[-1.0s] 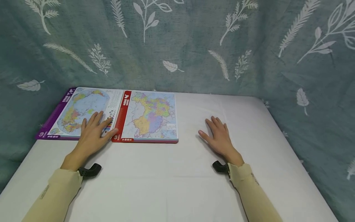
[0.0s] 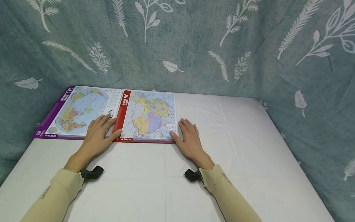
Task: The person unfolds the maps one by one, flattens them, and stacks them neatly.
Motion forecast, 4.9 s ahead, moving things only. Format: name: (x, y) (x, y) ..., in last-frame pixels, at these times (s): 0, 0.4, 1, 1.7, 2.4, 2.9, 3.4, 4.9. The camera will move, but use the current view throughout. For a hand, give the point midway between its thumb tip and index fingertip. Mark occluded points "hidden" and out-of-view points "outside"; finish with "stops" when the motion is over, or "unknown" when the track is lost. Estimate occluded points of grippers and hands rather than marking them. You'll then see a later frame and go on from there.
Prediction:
red-edged folding China map: (146, 116) (146, 116) (146, 115) (149, 113) (155, 111) (158, 111) (160, 111) (181, 111)
right hand: (180, 127) (177, 127) (176, 127) (180, 126) (190, 125) (194, 126) (200, 127) (222, 129)

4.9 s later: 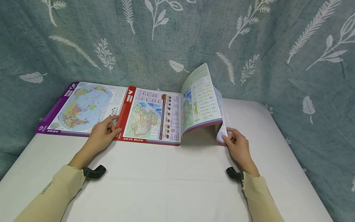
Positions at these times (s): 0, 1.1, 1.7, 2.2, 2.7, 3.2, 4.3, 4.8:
red-edged folding China map: (186, 112) (190, 113) (194, 114) (197, 115) (199, 116) (202, 118) (204, 121) (203, 121)
left hand: (127, 122) (127, 122) (127, 122) (127, 123) (127, 123) (127, 122) (132, 127) (130, 126)
right hand: (227, 132) (243, 135) (252, 136) (263, 138) (276, 138) (276, 140) (280, 144) (271, 137)

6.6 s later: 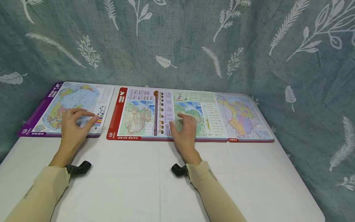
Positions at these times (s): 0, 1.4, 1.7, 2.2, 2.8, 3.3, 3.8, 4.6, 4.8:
purple-edged folding world map: (69, 108) (69, 108) (69, 108) (69, 108) (71, 109) (69, 109) (72, 109) (78, 109) (80, 110)
left hand: (103, 117) (65, 113) (47, 116) (44, 117) (46, 117) (45, 117) (45, 119) (51, 119) (52, 118)
right hand: (179, 118) (142, 122) (133, 124) (118, 125) (105, 134) (105, 135) (109, 131) (113, 132) (115, 132)

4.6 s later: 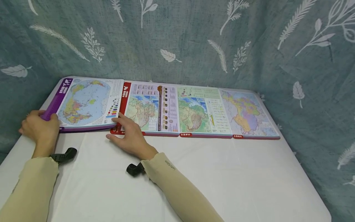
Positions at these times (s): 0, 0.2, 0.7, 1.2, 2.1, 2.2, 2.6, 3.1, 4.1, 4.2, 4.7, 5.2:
purple-edged folding world map: (82, 103) (84, 104) (90, 104) (99, 105) (112, 106) (114, 106) (120, 106) (126, 106) (136, 106) (138, 107) (143, 107) (146, 106)
left hand: (55, 113) (56, 112) (64, 113) (71, 112) (86, 113) (87, 113) (93, 114) (100, 115) (112, 117) (112, 117) (117, 118) (120, 118)
right hand: (117, 127) (119, 127) (123, 127) (130, 128) (142, 129) (144, 128) (149, 128) (155, 128) (167, 125) (168, 125) (172, 127) (175, 127)

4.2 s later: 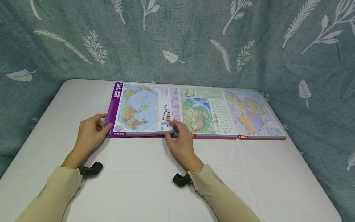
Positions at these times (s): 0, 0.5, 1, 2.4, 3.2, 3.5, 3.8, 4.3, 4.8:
purple-edged folding world map: (141, 109) (146, 108) (149, 108) (151, 109) (153, 108) (156, 105) (162, 104) (165, 104) (168, 105)
left hand: (116, 119) (120, 120) (123, 120) stops
right hand: (172, 127) (176, 128) (179, 129) (184, 127) (187, 125) (192, 124) (200, 124) (205, 124) (209, 124)

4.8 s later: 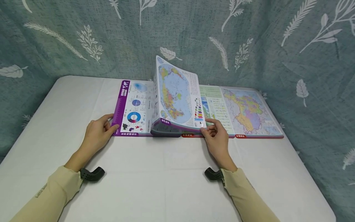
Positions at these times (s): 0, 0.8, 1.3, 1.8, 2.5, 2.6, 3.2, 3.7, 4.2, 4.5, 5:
purple-edged folding world map: (165, 103) (178, 103) (182, 103) (186, 104) (189, 105) (190, 105) (193, 107) (195, 108) (199, 109) stops
right hand: (207, 123) (222, 124) (229, 124) (237, 125) (247, 127) (248, 128) (259, 128) (269, 130) (281, 133) (284, 134) (284, 135)

